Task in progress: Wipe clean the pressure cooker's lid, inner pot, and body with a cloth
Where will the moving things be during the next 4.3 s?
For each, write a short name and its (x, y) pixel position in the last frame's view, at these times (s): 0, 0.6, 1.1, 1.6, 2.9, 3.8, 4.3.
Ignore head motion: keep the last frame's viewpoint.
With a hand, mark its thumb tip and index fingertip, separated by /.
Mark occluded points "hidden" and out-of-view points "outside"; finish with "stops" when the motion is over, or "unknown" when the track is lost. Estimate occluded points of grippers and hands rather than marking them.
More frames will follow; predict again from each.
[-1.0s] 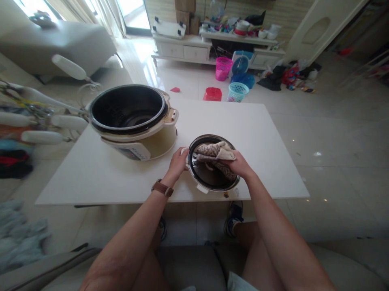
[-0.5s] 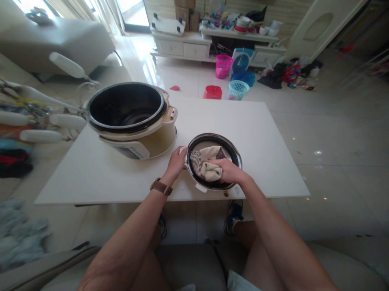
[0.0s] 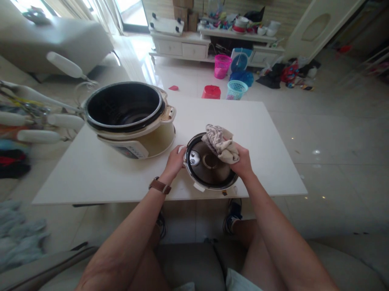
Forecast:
beige and brown patterned cloth: (221, 144) (212, 162) (233, 140) hidden (210, 164) (210, 155) (214, 147)
right hand: (222, 153)/(220, 144) (211, 167)/(208, 163) (235, 143)/(235, 138) unknown

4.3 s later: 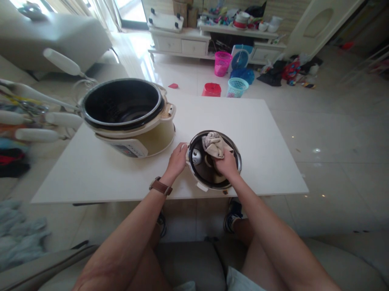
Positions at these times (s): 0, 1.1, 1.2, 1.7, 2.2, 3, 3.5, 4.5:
beige and brown patterned cloth: (215, 145) (208, 147) (219, 140) (231, 151) (212, 164) (212, 153) (217, 150) (213, 155)
left hand: (187, 144)/(191, 148) (185, 143)/(189, 150) (186, 143)/(190, 150) (190, 147)/(191, 146) (190, 146)/(191, 147) (192, 148)/(193, 147) stops
right hand: (214, 154)/(212, 149) (211, 147)/(207, 145) (224, 140)/(222, 138) (226, 158)/(223, 157) (213, 167)/(208, 165) (214, 161)/(209, 155) (217, 159)/(212, 152) (215, 161)/(212, 160)

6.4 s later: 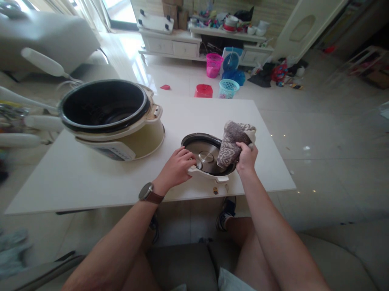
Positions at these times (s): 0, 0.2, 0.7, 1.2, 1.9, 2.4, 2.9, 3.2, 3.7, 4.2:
beige and brown patterned cloth: (235, 142) (229, 144) (218, 148) (203, 157) (198, 138) (206, 154) (205, 154) (203, 141) (209, 154) (204, 154)
round pressure cooker lid: (208, 156) (207, 155) (199, 158) stops
left hand: (190, 171)/(195, 168) (180, 169)/(188, 165) (172, 166)/(181, 162) (200, 154)/(204, 154) (195, 149)/(197, 141) (203, 165)/(215, 155) (201, 165)/(214, 154) (193, 154)/(202, 136) (202, 167)/(219, 163) (191, 165)/(208, 154)
right hand: (238, 142)/(241, 137) (234, 143)/(235, 138) (225, 145)/(224, 141) (212, 147)/(210, 142) (242, 135)/(238, 132) unknown

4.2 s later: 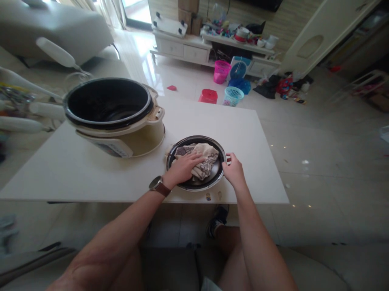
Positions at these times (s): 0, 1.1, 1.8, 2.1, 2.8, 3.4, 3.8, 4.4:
beige and brown patterned cloth: (201, 159) (198, 155) (203, 163) (196, 163) (202, 165) (196, 146) (196, 153) (186, 164)
left hand: (186, 169)/(205, 159) (188, 166)/(204, 153) (194, 173)/(213, 165) (182, 169)/(198, 172) (193, 175)/(210, 166) (185, 159)/(197, 144) (193, 164)/(205, 152) (174, 168)/(190, 167)

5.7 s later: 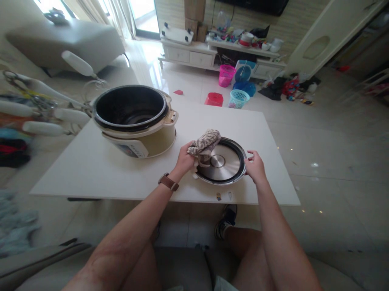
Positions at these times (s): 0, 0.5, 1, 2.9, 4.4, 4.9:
beige and brown patterned cloth: (204, 145) (197, 148) (201, 153) (230, 162) (182, 175) (200, 171)
round pressure cooker lid: (219, 161) (245, 149) (245, 145) stops
golden inner pot with dark interior: (131, 108) (131, 108) (131, 108) (147, 112) (179, 181) (182, 182)
left hand: (201, 150)/(204, 146) (195, 145)/(194, 141) (195, 147)/(201, 147) (76, 30)/(85, 70) (181, 163)/(180, 165) (186, 159)/(183, 162)
right hand: (243, 160)/(245, 151) (261, 160)/(271, 157) (248, 153)/(254, 150) (232, 164)/(235, 156) (183, 220)/(177, 191) unknown

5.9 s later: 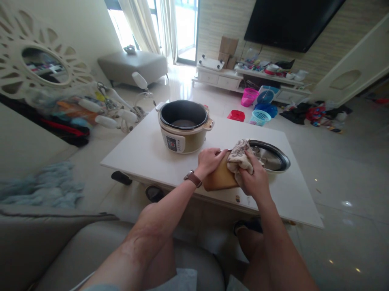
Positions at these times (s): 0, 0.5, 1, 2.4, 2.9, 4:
beige and brown patterned cloth: (241, 162) (254, 160) (236, 162) (240, 159) (254, 156) (253, 156)
golden inner pot with dark interior: (221, 171) (225, 167) (220, 170) (222, 169) (228, 167) (227, 167)
left hand: (227, 149)/(217, 161) (226, 148)/(215, 159) (219, 150)/(212, 158) stops
right hand: (241, 165)/(243, 150) (243, 162)/(247, 157) (229, 175)/(230, 159) (235, 171)/(239, 155) (247, 162)/(248, 160) (246, 162)/(246, 159)

